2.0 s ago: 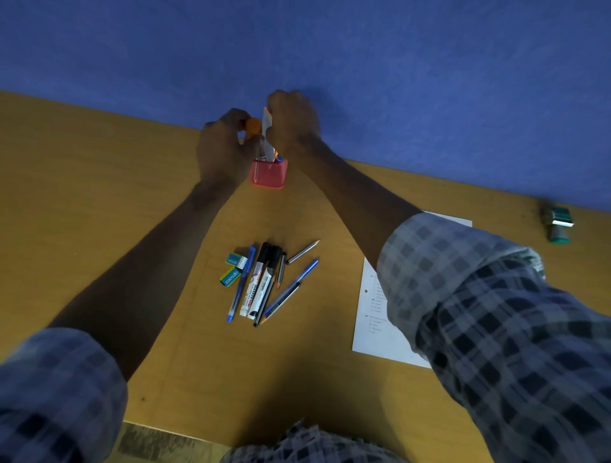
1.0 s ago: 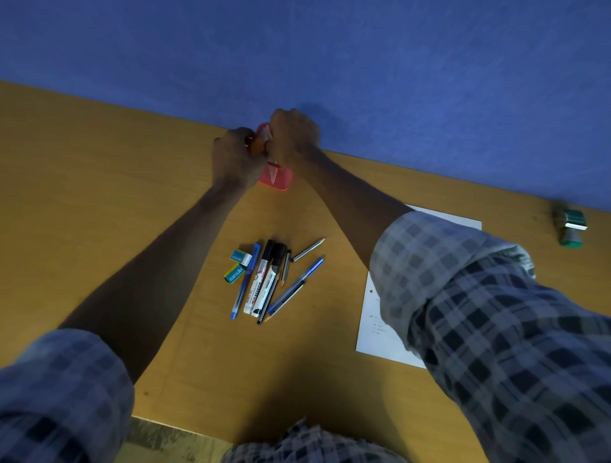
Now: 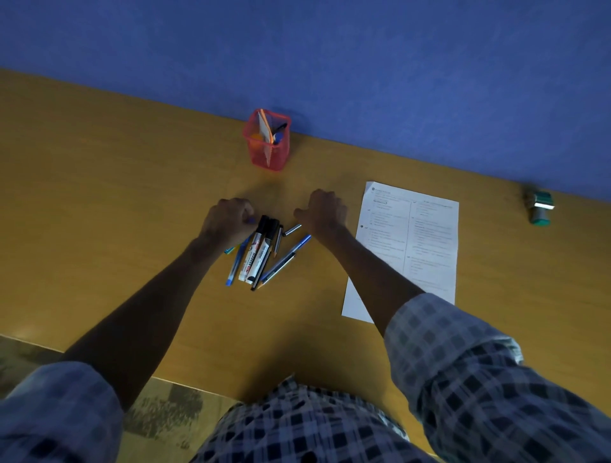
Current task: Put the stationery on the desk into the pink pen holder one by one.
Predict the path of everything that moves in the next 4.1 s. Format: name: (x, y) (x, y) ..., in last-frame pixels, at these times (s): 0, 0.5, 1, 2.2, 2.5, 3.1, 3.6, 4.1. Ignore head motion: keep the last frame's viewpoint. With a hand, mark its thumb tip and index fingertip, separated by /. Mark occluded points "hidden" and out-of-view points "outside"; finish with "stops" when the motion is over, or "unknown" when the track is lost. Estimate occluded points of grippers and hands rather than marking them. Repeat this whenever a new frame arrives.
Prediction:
blue ballpoint pen: (238, 260) (243, 241) (237, 139) (255, 121) (252, 125) stops
short striped pencil: (295, 228) (294, 228) (289, 148) (287, 137) (278, 155) stops
black-capped marker with red-lettered label: (252, 249) (252, 249) (252, 249) (252, 249) (252, 249) (252, 249) (254, 250) (251, 183)
black-capped white marker: (261, 252) (261, 252) (261, 252) (261, 252) (261, 252) (261, 252) (264, 253) (277, 207)
left hand: (256, 222)/(252, 216) (257, 212)/(254, 203) (234, 107)/(235, 93) (257, 114)/(252, 107) (254, 117)/(233, 93) (268, 221)/(265, 213) (266, 218)/(272, 219) (252, 155)/(256, 144)
right hand: (297, 209)/(311, 208) (295, 212)/(304, 206) (302, 136)/(302, 131) (294, 115)/(291, 116) (294, 116)/(297, 114) (271, 218)/(282, 213) (266, 218)/(274, 221) (288, 177)/(288, 173)

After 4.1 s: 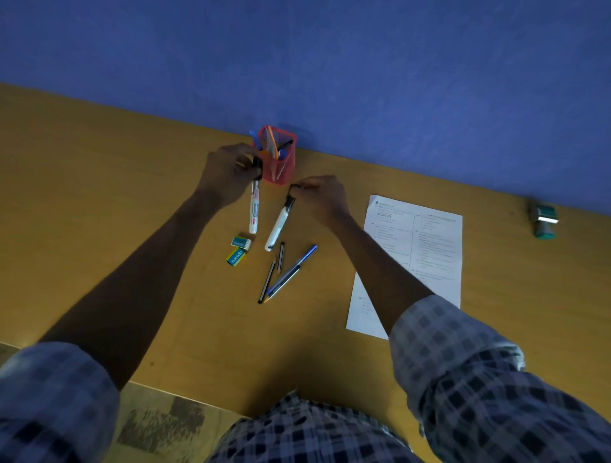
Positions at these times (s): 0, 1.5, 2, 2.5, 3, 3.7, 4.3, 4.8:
black-capped marker with red-lettered label: (255, 197) (281, 132) stops
black-capped white marker: (281, 220) (294, 130) stops
white eraser in teal sleeve: (242, 242) (242, 242) (242, 242) (243, 241) (236, 197) (256, 133) (273, 151) (276, 151)
short dark striped pencil: (281, 258) (281, 258) (281, 258) (281, 257) (285, 224) (292, 137) (288, 143) (288, 149)
left hand: (257, 169)/(261, 158) (276, 124)/(272, 106) (260, 201)/(251, 191) (249, 247)/(247, 236) (251, 191)/(246, 189) (267, 131)/(261, 125) (272, 146)/(265, 139) (273, 149)/(265, 143)
right hand: (291, 190)/(291, 186) (291, 136)/(305, 115) (283, 216)/(289, 207) (282, 242)/(284, 241) (287, 209)/(291, 204) (297, 130)/(297, 127) (294, 133)/(294, 132) (294, 140)/(295, 139)

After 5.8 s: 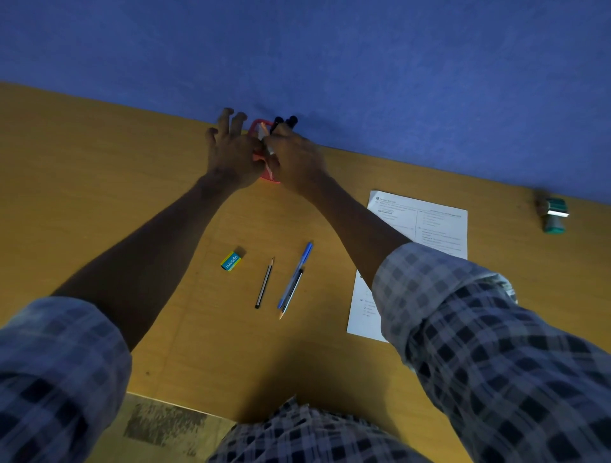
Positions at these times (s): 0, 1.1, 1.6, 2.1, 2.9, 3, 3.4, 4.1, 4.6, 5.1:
eraser in teal and yellow sleeve: (230, 261) (230, 261) (230, 261) (230, 261) (230, 261) (230, 261) (232, 251) (235, 232) (241, 121) (255, 133)
clear pen with blue cap: (295, 275) (295, 275) (295, 275) (295, 275) (295, 275) (295, 275) (295, 275) (298, 258) (296, 137) (286, 120)
left hand: (262, 161)/(262, 155) (271, 162)/(258, 125) (264, 165)/(255, 126) (264, 159)/(258, 129) (259, 158)/(257, 126) (257, 166)/(251, 129) (244, 249)/(233, 231) (236, 234)/(236, 224) (249, 127)/(241, 121) (255, 134)/(253, 128)
right hand: (263, 150)/(263, 139) (264, 155)/(268, 135) (263, 158)/(263, 140) (261, 157)/(262, 132) (268, 162)/(269, 129) (274, 166)/(277, 139) (298, 231)/(308, 224) (298, 233)/(305, 229) (310, 123)/(324, 113) (290, 109)/(295, 100)

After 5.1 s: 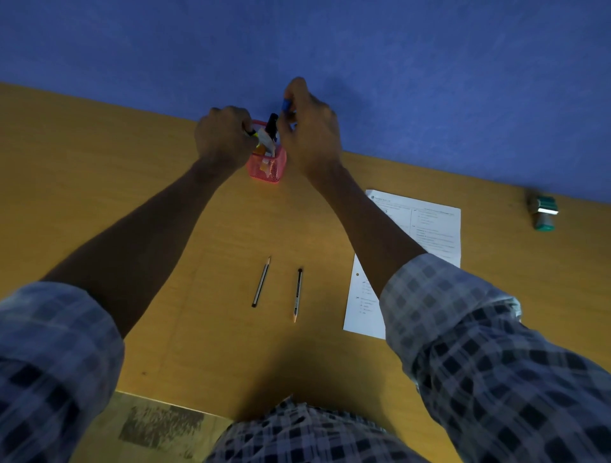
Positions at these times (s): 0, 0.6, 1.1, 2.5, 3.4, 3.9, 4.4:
eraser in teal and yellow sleeve: (252, 133) (257, 133) (257, 133) (256, 144) (256, 144) (256, 144) hidden
clear pen with blue cap: (284, 119) (279, 136) stops
black and silver striped pencil: (262, 283) (262, 283) (262, 283) (258, 285) (248, 161) (261, 125) (264, 135)
black and white striped pencil: (297, 294) (297, 294) (297, 294) (295, 300) (290, 169) (280, 131) (271, 135)
left hand: (252, 134)/(251, 128) (245, 128)/(242, 128) (259, 140)/(251, 136) (270, 262)/(262, 253) (244, 137)/(244, 130) (256, 106)/(256, 101) (257, 115)/(256, 111)
right hand: (287, 109)/(292, 100) (282, 138)/(288, 137) (285, 148)/(289, 144) (288, 273)/(301, 261) (304, 150)/(303, 150) (285, 116)/(290, 118) (279, 119)/(283, 120)

